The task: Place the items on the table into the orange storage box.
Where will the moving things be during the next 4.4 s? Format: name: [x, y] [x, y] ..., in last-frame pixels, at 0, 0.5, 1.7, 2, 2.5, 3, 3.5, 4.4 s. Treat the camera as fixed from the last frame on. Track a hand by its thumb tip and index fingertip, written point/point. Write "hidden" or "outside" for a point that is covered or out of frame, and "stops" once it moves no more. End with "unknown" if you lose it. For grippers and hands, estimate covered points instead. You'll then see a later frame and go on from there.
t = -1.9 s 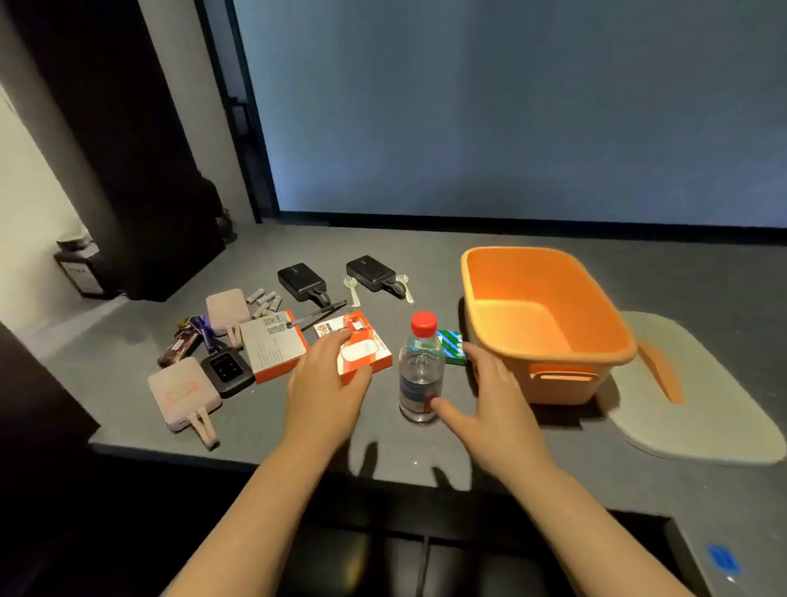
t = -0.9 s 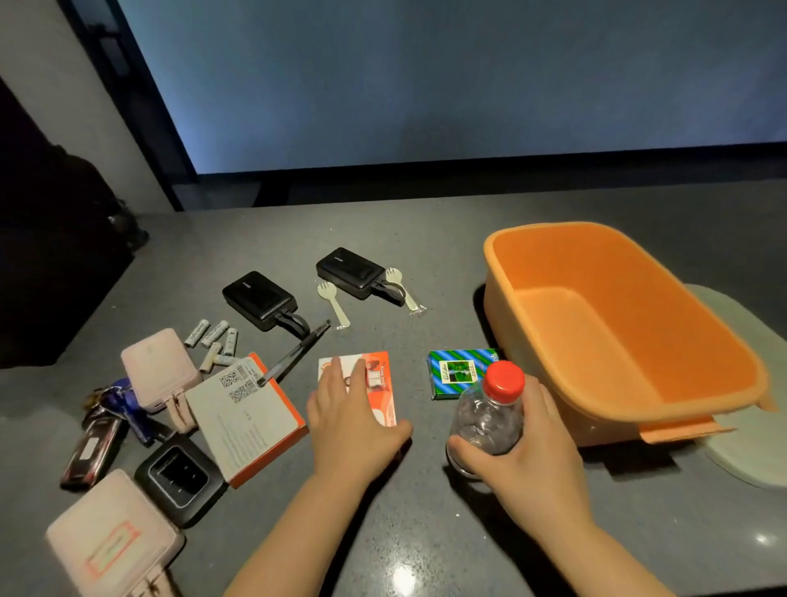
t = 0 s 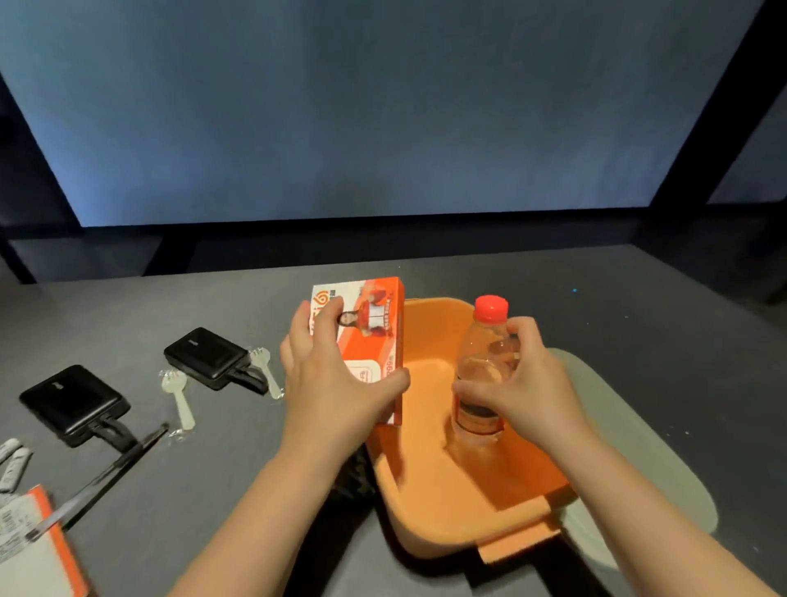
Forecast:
clear water bottle with red cap: [484, 369] [452, 350] stops
orange and white box with portrait: [362, 345] [398, 319] [403, 418] [412, 431] stops
white and orange box with QR codes: [34, 554] [34, 554] [34, 554] [34, 554] [4, 569] [75, 540] [131, 442] [423, 342]
green and blue striped card box: [315, 474] [315, 474] [315, 474] [315, 474] [314, 472] [252, 495] [274, 421] [504, 390]
left hand: [405, 372]/[342, 293] [442, 341]/[380, 278] [379, 401]/[358, 359] [302, 438]/[288, 397] [87, 560]/[8, 533] [118, 559]/[16, 524] [177, 489]/[78, 406] [466, 370]/[401, 315]
right hand: [446, 388]/[494, 332] [436, 347]/[459, 313] [430, 394]/[427, 374] [393, 372]/[389, 357] [284, 513]/[278, 444] [228, 527]/[253, 455] [239, 450]/[278, 365] [476, 388]/[510, 353]

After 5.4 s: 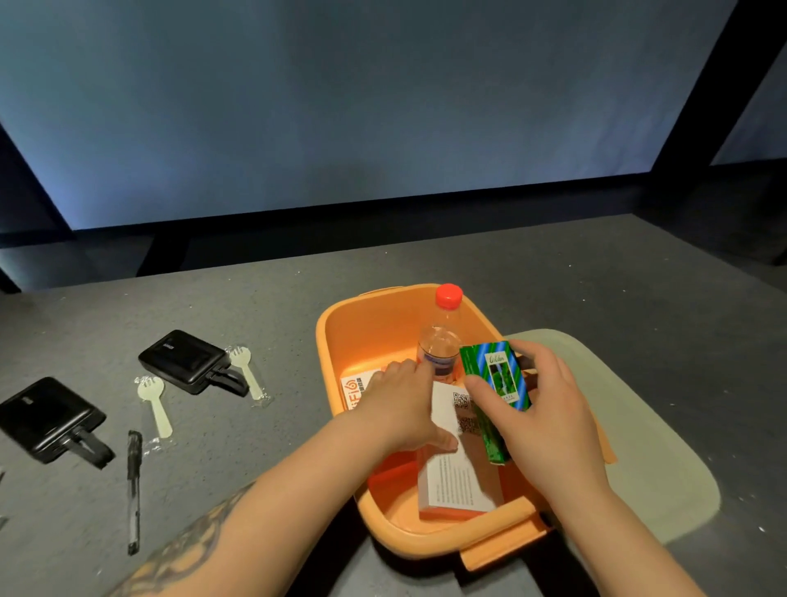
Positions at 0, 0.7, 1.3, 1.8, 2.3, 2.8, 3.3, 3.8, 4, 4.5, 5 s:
white and orange box with QR codes: [457, 449] [395, 413] [391, 402] [387, 385] [385, 384] [392, 388] stops
green and blue striped card box: [494, 384] [491, 387] [488, 386] [462, 402] [461, 430] [446, 427] [441, 419] stops
dark gray pocket wifi device: outside outside outside outside outside outside outside outside outside outside [135, 510]
left hand: [458, 443]/[436, 372] [374, 360]/[364, 361] [433, 437]/[404, 379] [410, 412]/[395, 388] [406, 390]/[402, 380] [403, 397]/[405, 386] [173, 547]/[168, 498] outside outside outside [68, 593]/[3, 510]
right hand: [467, 382]/[501, 347] [460, 381]/[498, 346] [457, 386]/[496, 346] [434, 398]/[466, 365] [469, 418]/[470, 411] [428, 416]/[429, 405] [183, 527]/[171, 498] outside outside outside outside/[115, 468]

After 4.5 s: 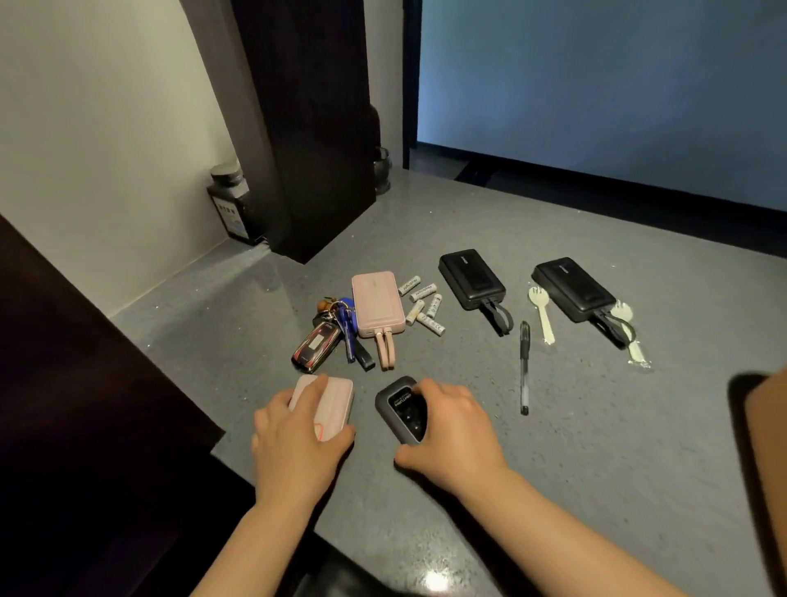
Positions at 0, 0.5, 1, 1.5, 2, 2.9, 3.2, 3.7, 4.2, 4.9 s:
pink power bank with red label: [322, 410] [569, 405] outside outside outside outside outside stops
dark gray pocket wifi device: [407, 411] [692, 413] outside outside outside outside stops
black power bank with strap: [573, 288] [573, 288] [573, 288] [573, 288] [573, 288] [573, 288] [573, 288] [568, 282] [556, 281] outside
black power bank with strap: [471, 278] [471, 278] [471, 278] [471, 278] [471, 278] [471, 278] [471, 278] [472, 274] [469, 273] [722, 314]
left hand: [349, 420]/[322, 371] [579, 427]/[564, 342] outside outside outside outside [642, 419]/[618, 372] [512, 295]/[477, 265] [505, 283]/[471, 248] [747, 352]/[748, 256]
right hand: [401, 446]/[413, 390] [672, 463]/[711, 372] outside outside outside outside [726, 373]/[721, 333] [579, 308]/[587, 278] [551, 292]/[577, 270] outside

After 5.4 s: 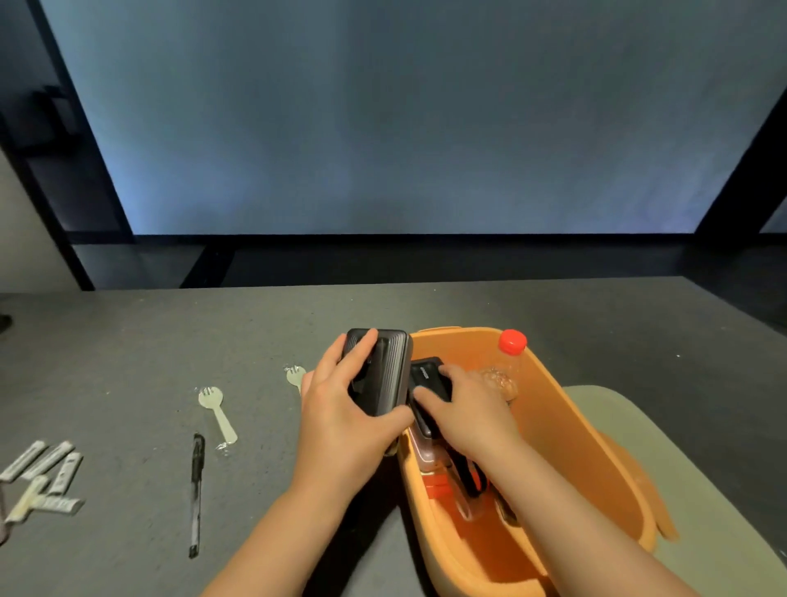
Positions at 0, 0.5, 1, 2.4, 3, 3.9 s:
black power bank with strap: [379, 375] [488, 416] [556, 416] [507, 439] [516, 459] [516, 459]
black pen: [195, 495] [195, 495] [195, 495] [195, 495] [195, 495] [182, 465]
wrapped plastic spork: [296, 379] [296, 379] [296, 379] [296, 379] [296, 379] [267, 395]
left hand: [405, 409]/[378, 324] [504, 437]/[458, 346] [569, 462]/[533, 373] [450, 425]/[447, 385] [238, 478]/[244, 458] [170, 480]/[175, 468]
right hand: [417, 380]/[438, 361] [509, 402]/[491, 393] [519, 401]/[539, 393] [496, 440]/[510, 405] [317, 464]/[311, 441] [281, 416]/[284, 409]

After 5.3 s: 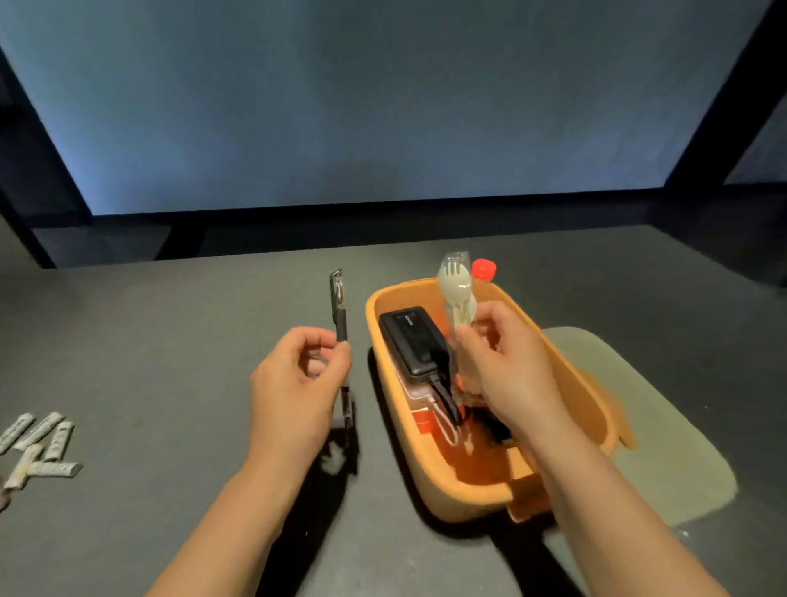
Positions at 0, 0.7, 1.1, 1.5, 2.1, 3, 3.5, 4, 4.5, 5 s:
black pen: [342, 348] [399, 327] [433, 313] [475, 339] [471, 373] hidden hidden hidden hidden hidden
wrapped plastic spork: [460, 299] [461, 334] hidden hidden hidden hidden hidden hidden hidden hidden
wrapped plastic spork: [455, 299] [459, 333] hidden hidden hidden hidden hidden hidden hidden hidden
white and yellow battery: [22, 466] [22, 466] [22, 466] [22, 466] [22, 466] [22, 466] [25, 469] [27, 471] [30, 473] [24, 490]
white battery: [54, 469] [54, 469] [54, 469] [54, 469] [54, 469] [54, 469] [70, 462] [85, 456] [88, 479] [86, 486]
left hand: [342, 345]/[342, 346] [402, 326]/[401, 328] [434, 312]/[432, 313] [451, 344]/[445, 324] [418, 368]/[408, 328] outside outside [29, 466]/[54, 416] [34, 483]/[55, 433] [47, 496]/[46, 450]
right hand: [454, 320]/[451, 319] [462, 335]/[465, 328] [454, 310]/[446, 316] [476, 348]/[483, 341] [473, 351]/[465, 351] [129, 503]/[97, 488] [5, 472]/[10, 453] [64, 453]/[62, 429] [77, 505]/[56, 456] [52, 523]/[56, 472]

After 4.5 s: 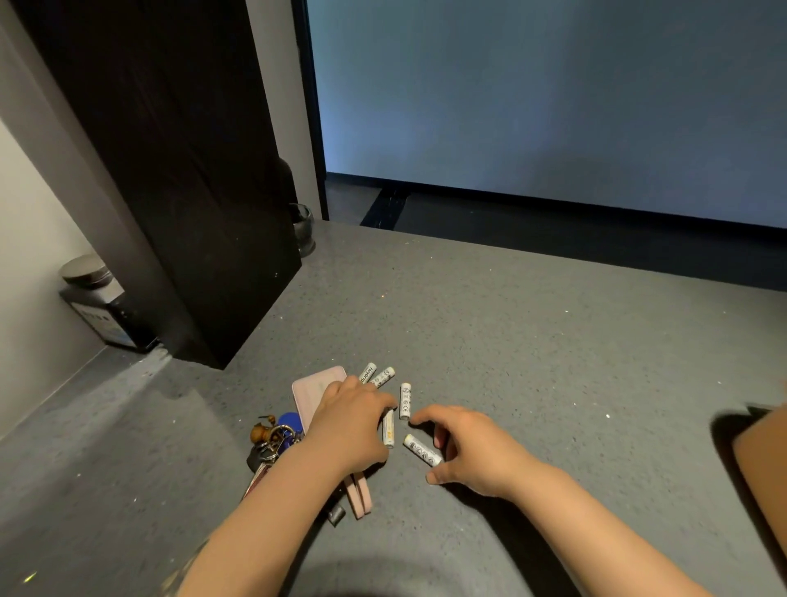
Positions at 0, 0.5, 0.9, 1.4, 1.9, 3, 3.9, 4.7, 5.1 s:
white and yellow battery: [389, 427] [394, 447] [524, 455] outside outside hidden hidden hidden hidden
white battery: [422, 450] [422, 457] [575, 443] outside outside hidden hidden hidden hidden
white battery: [405, 400] [405, 400] [405, 400] [405, 400] [405, 400] [405, 400] [412, 404] [446, 416] [581, 444]
white battery: [366, 373] [366, 373] [366, 373] [366, 373] [366, 373] [366, 373] hidden [392, 389] [522, 434]
left hand: [391, 438]/[402, 395] [409, 460]/[404, 412] [537, 484]/[525, 425] outside outside outside [360, 388]/[380, 359] [400, 405]/[404, 366] [542, 463]/[521, 412]
right hand: [424, 478]/[407, 420] [412, 488]/[407, 436] [559, 488]/[576, 429] outside outside outside [410, 417]/[403, 372] [429, 435]/[441, 383] [562, 470]/[578, 408]

